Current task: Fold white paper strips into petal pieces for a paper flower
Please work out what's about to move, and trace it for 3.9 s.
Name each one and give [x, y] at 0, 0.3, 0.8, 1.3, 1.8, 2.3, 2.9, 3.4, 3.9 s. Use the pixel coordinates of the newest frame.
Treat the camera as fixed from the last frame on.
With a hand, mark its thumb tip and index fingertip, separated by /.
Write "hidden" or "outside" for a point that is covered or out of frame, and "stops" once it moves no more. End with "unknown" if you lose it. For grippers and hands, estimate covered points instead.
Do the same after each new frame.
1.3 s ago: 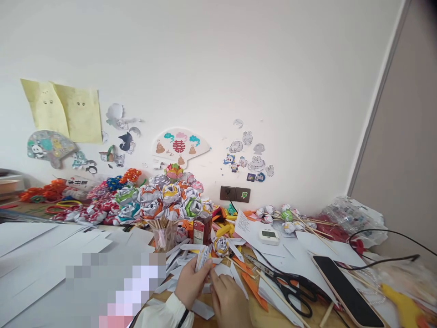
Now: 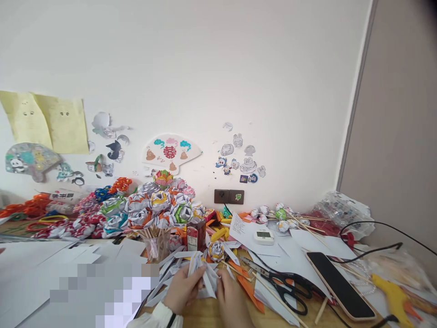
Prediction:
bundle of folded white paper strips: [196, 266] [197, 269] [196, 267] [198, 270] [193, 266] [193, 265] [191, 265] [190, 263] [174, 257]
folded white paper strip: [210, 282] [210, 282] [210, 277] [210, 279] [203, 282] [203, 280] [203, 277] [202, 277] [188, 268]
left hand: [206, 261]/[200, 275] [208, 267]/[205, 276] [208, 264]/[204, 276] [209, 265]/[205, 277] [204, 261]/[199, 276] [205, 262]/[203, 261] [205, 262]/[202, 261] [201, 262]/[198, 269] [186, 253]/[183, 267]
right hand: [220, 279]/[213, 278] [215, 280]/[208, 274] [217, 281]/[210, 268] [215, 289]/[209, 266] [208, 298]/[202, 270] [207, 299]/[203, 269] [204, 301]/[202, 269] [205, 304]/[199, 274] [209, 295]/[202, 295]

